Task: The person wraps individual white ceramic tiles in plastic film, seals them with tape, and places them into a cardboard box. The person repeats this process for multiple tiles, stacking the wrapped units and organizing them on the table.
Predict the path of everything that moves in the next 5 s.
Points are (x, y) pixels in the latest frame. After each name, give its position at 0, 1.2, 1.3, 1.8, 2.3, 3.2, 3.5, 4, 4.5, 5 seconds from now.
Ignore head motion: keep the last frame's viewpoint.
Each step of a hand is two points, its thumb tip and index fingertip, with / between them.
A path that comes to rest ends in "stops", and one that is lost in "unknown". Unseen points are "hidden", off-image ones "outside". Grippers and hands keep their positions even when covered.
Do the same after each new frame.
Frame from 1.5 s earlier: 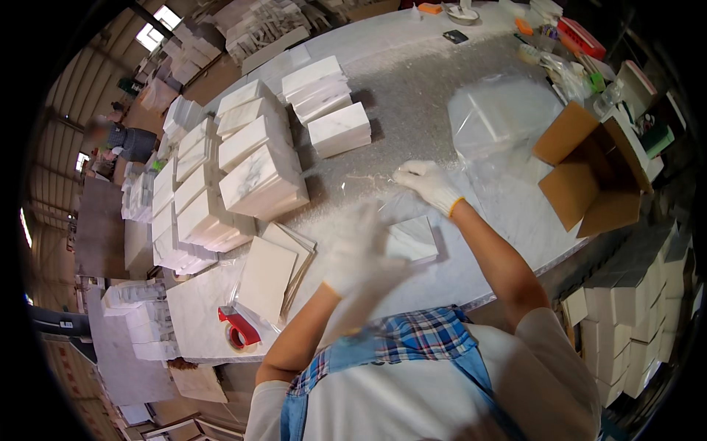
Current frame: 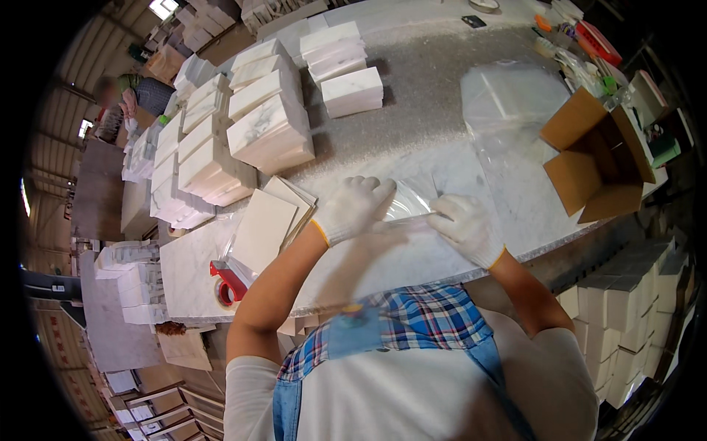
plastic-wrapped stack of white tiles: (402, 205) (398, 206) (397, 207) (401, 227) (406, 239) (406, 243) (361, 262) (336, 267) (343, 259) (361, 279)
left hand: (393, 230)/(388, 183) (370, 186)/(358, 189) (379, 190)/(372, 196) (387, 248)/(355, 209) (401, 275)/(360, 221) (426, 263)/(417, 211) (393, 273)/(356, 219) (359, 253)/(335, 228) (364, 251)/(347, 222) (349, 259)/(352, 249)
right hand: (442, 226)/(437, 219) (423, 181)/(430, 171) (416, 185)/(421, 176) (418, 240)/(438, 197) (422, 273)/(441, 205) (434, 267)/(428, 214) (388, 277)/(361, 230) (348, 276)/(329, 242) (337, 273)/(318, 238) (339, 255)/(342, 242)

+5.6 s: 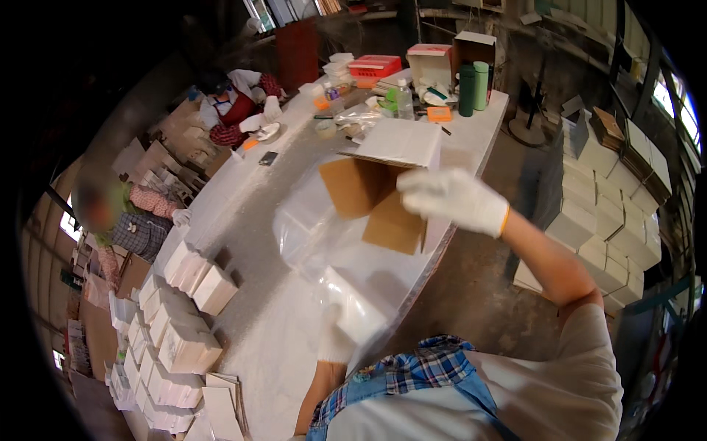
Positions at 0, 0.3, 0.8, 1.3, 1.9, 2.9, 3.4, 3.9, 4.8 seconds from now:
plastic-wrapped stack of white tiles: (356, 303) (383, 243) hidden hidden hidden (405, 181) stops
clear plastic film sheet: hidden hidden hidden hidden hidden hidden hidden (311, 214) (261, 246)
left hand: (334, 308)/(345, 292) (371, 237)/(375, 228) (399, 187)/(408, 187) (440, 154)/(446, 161) (424, 154)/(433, 161) (344, 288)/(351, 288) (294, 340)/(300, 341) (288, 374)/(295, 370) (256, 297)/(229, 284)
right hand: (404, 207)/(398, 189) (417, 128)/(418, 112) (416, 141)/(416, 135) (391, 138)/(404, 142) (388, 141)/(396, 145) (367, 163)/(357, 142) (316, 275)/(314, 258) (312, 224)/(305, 198) (236, 253)/(243, 253)

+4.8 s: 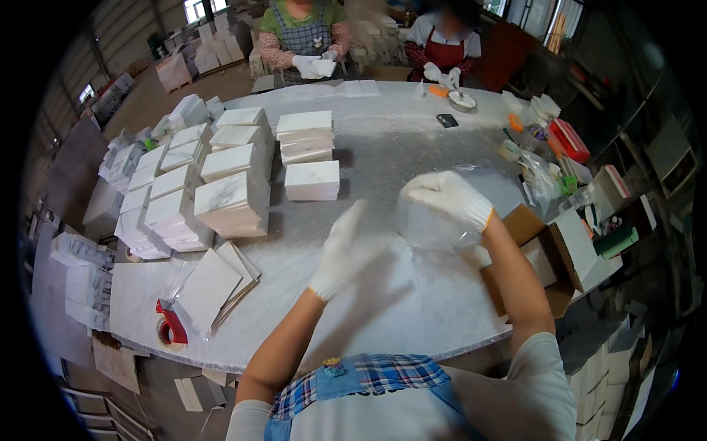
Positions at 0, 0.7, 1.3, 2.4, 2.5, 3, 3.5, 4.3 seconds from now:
clear plastic film sheet: (440, 215) (391, 295) (333, 319) (325, 311) (324, 313) (326, 310) (329, 302) (331, 298)
left hand: (383, 248)/(360, 205) (344, 280)/(344, 275) (335, 264)/(335, 257) (346, 302)/(340, 287) (347, 301)/(342, 285) (351, 297)/(339, 278) (339, 294)/(335, 291) (342, 290)/(338, 274)
right hand: (412, 195)/(410, 198) (437, 309)/(430, 299) (353, 387)/(352, 389) (386, 392)/(391, 388) (374, 393)/(372, 384) (386, 336)/(393, 318) (335, 265)/(340, 249) (344, 247)/(343, 226)

